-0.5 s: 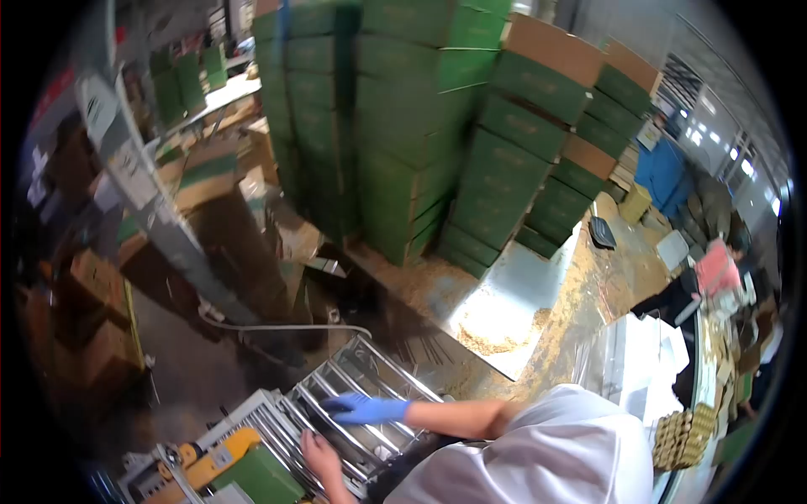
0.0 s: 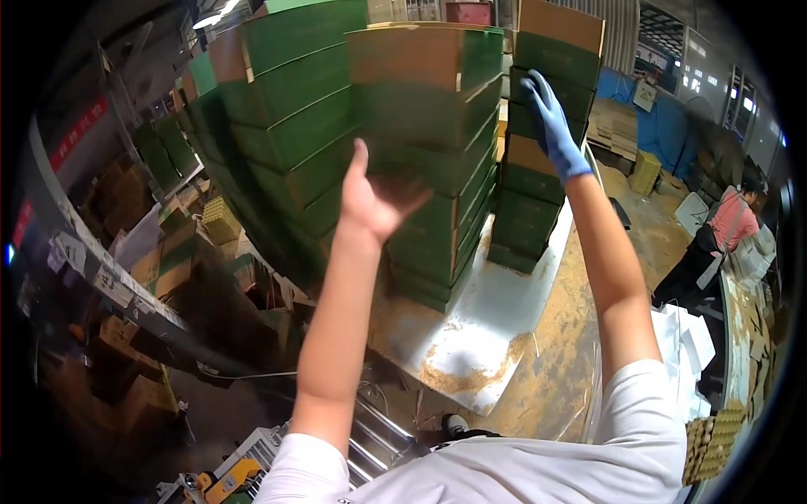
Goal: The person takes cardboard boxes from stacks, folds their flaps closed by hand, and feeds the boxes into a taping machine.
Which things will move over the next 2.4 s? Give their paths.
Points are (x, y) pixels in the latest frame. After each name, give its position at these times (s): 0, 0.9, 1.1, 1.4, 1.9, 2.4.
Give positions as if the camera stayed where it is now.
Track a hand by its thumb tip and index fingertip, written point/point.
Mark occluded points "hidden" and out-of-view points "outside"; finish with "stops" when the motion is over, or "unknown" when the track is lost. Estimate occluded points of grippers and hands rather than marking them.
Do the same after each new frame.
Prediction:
green cardboard box with brown flaps: (422, 91) (460, 44) (405, 77) (278, 365) (339, 461) (340, 467)
left hand: (357, 143)/(395, 166) (341, 16)/(393, 24) (222, 123)/(290, 93) (222, 422)/(239, 387) (325, 481)/(328, 476) (330, 465)/(302, 456)
right hand: (524, 85)/(528, 75) outside (565, 17)/(506, 16) (368, 344)/(330, 320) (360, 448)/(353, 432) (358, 455)/(353, 438)

